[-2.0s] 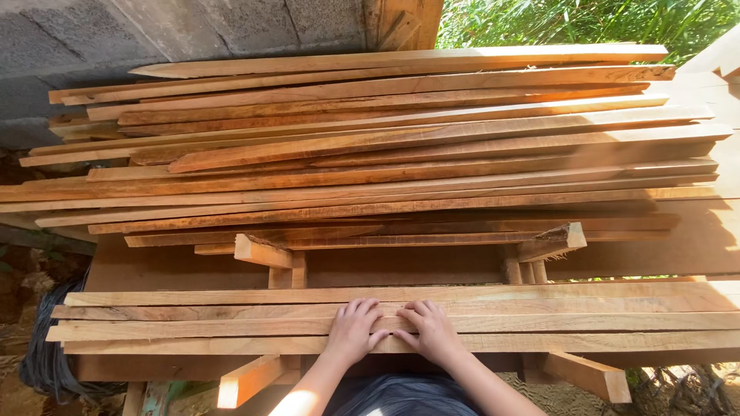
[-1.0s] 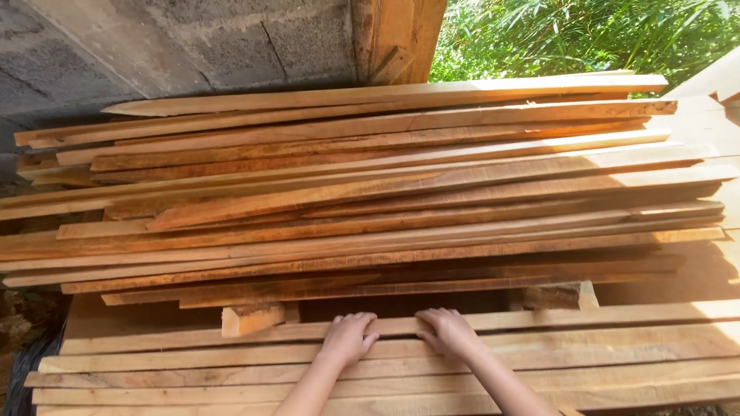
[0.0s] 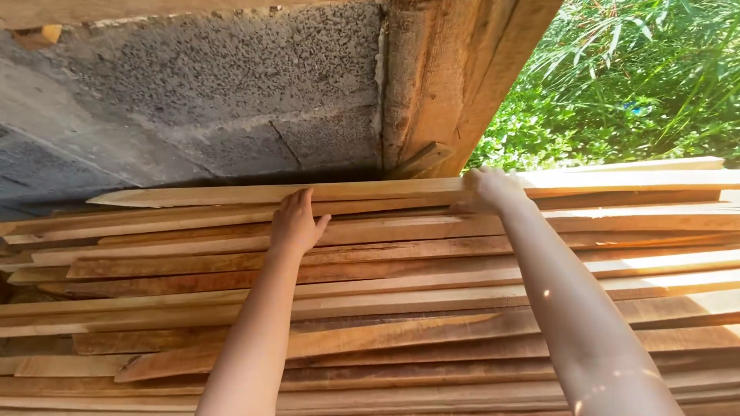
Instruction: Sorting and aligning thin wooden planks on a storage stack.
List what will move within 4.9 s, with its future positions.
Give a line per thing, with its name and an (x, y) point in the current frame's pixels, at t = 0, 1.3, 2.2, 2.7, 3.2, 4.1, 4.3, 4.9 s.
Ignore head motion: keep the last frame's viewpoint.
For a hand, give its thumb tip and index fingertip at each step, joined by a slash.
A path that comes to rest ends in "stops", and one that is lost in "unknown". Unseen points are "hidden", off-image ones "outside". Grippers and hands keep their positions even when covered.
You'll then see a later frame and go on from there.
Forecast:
pale plank with pointed tip: (410, 188) (411, 200) outside outside outside outside stops
left hand: (326, 216)/(310, 191) (331, 217)/(327, 196) outside outside outside outside outside outside
right hand: (456, 205)/(467, 180) (473, 208)/(468, 182) outside outside outside outside outside outside

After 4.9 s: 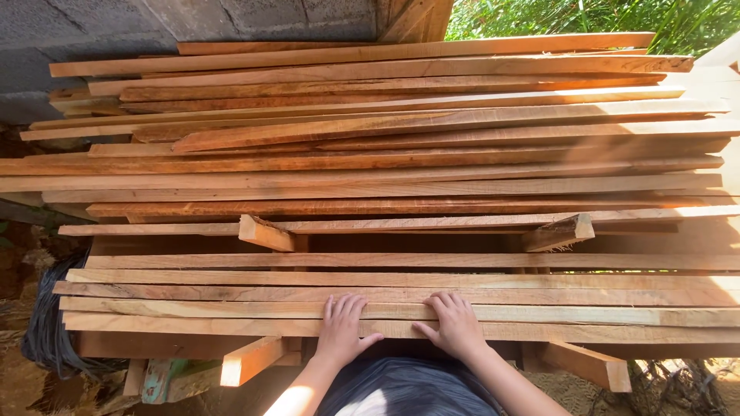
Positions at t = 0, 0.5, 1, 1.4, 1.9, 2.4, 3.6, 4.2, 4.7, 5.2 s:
pale plank with pointed tip: (405, 312) (405, 313) (415, 308) (411, 306) (413, 300) (418, 289) (419, 291) (414, 320) stops
left hand: (380, 336)/(365, 300) (379, 337)/(368, 299) (381, 332)/(370, 294) (382, 334)/(369, 294) (383, 334)/(369, 284) (381, 339)/(384, 318) (392, 302)/(384, 282) (388, 330)/(389, 309) (375, 325)/(381, 310) (384, 332)/(382, 308)
right hand: (415, 323)/(428, 301) (411, 322)/(428, 310) (415, 320)/(415, 298) (412, 317)/(413, 295) (413, 310)/(414, 289) (412, 298)/(411, 277) (429, 286)/(446, 272) (428, 283)/(431, 259) (442, 329)/(449, 312) (433, 336)/(438, 312)

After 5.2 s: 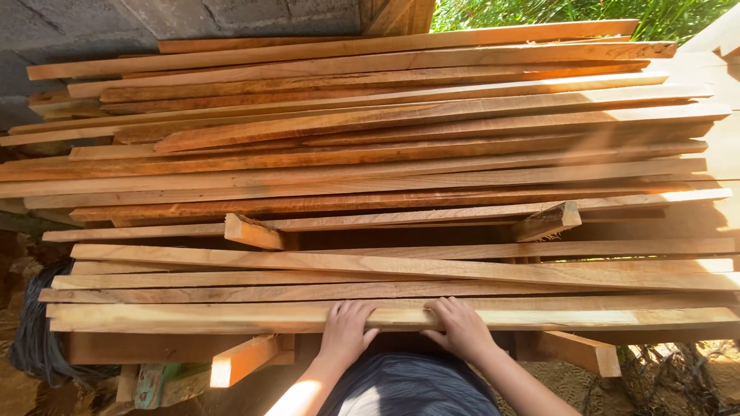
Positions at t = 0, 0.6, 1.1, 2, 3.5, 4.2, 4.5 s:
left hand: (376, 329)/(373, 306) (378, 335)/(376, 315) (392, 326)/(387, 314) (358, 318)/(353, 296) (360, 321)/(353, 297) (356, 323)/(355, 301) (368, 306)/(357, 297)
right hand: (424, 332)/(429, 308) (431, 337)/(430, 314) (434, 318)/(443, 305) (424, 316)/(425, 295) (395, 310)/(409, 294) (394, 314)/(410, 300) (397, 275)/(405, 273)

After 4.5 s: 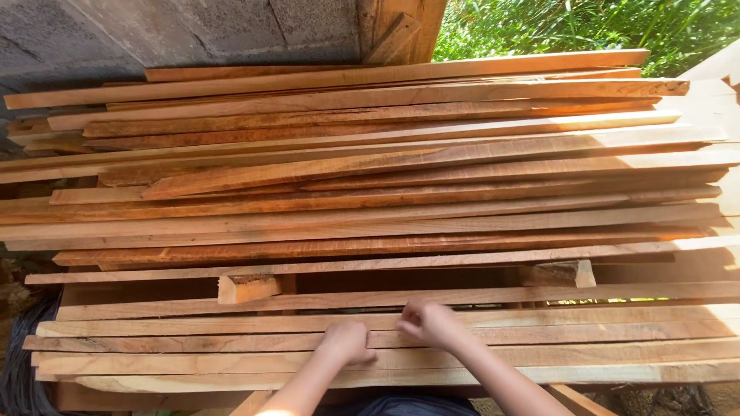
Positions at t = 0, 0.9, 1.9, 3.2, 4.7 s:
long tan wooden plank: (393, 298) (391, 310) (396, 341) (397, 340) (386, 294)
left hand: (371, 357)/(359, 346) (355, 325)/(345, 308) (371, 363)/(359, 316) (372, 362)/(359, 311) (367, 336)/(347, 300)
right hand: (401, 326)/(409, 323) (422, 320)/(436, 304) (420, 352)/(431, 331) (414, 354)/(417, 332) (412, 296)/(422, 291)

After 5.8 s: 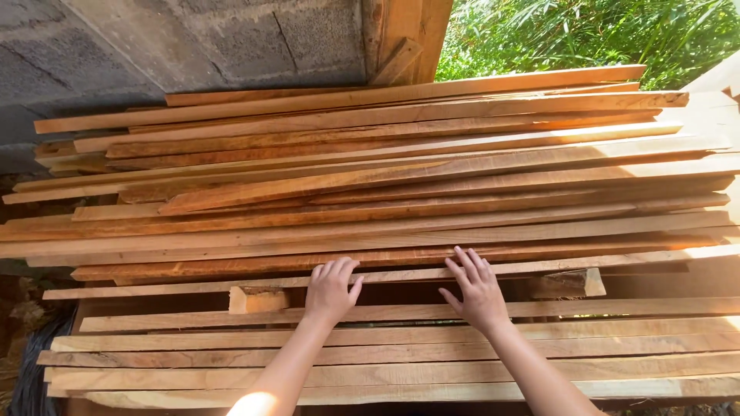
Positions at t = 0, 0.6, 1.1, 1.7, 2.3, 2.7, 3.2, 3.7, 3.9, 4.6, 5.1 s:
thin pinkish-brown plank: (399, 275) (401, 272) (415, 271) (413, 341) (413, 354) stops
left hand: (362, 279)/(358, 262) (351, 283)/(352, 270) (386, 281)/(381, 266) (394, 353)/(379, 333) (385, 370)/(374, 346) (385, 370)/(376, 321) (380, 380)/(373, 326) (381, 380)/(375, 328) (381, 379)/(374, 327) (382, 380)/(376, 324) (387, 375)/(377, 324)
right hand: (441, 287)/(446, 257) (449, 276)/(452, 261) (481, 285)/(492, 270) (474, 356)/(487, 335) (450, 350)/(456, 337) (405, 361)/(411, 341) (402, 366)/(410, 349) (395, 366)/(400, 342) (395, 368)/(399, 341) (401, 359)/(411, 341) (408, 363)/(412, 346)

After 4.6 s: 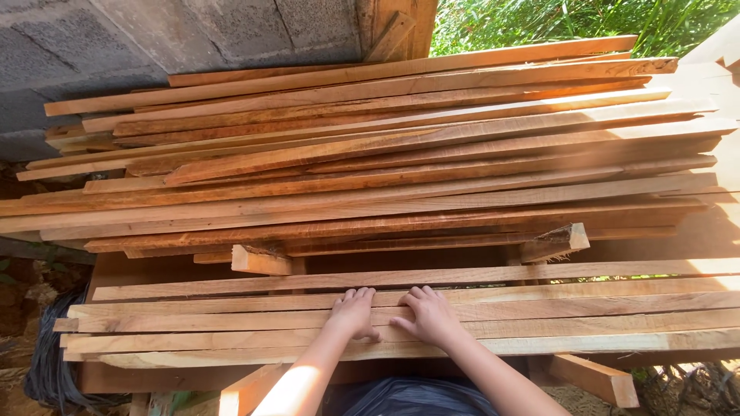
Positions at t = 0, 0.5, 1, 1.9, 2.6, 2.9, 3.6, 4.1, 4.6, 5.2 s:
long tan wooden plank: (405, 277) (405, 277) (405, 277) (394, 279) (398, 294) stops
right hand: (393, 320)/(404, 303) (400, 322)/(404, 307) (396, 318)/(400, 307) (396, 284)/(417, 272) (401, 298)/(410, 285) (397, 301)/(409, 292) (403, 310)/(409, 294) (404, 308)/(406, 294) (406, 308)/(410, 292) (397, 307)/(402, 291)

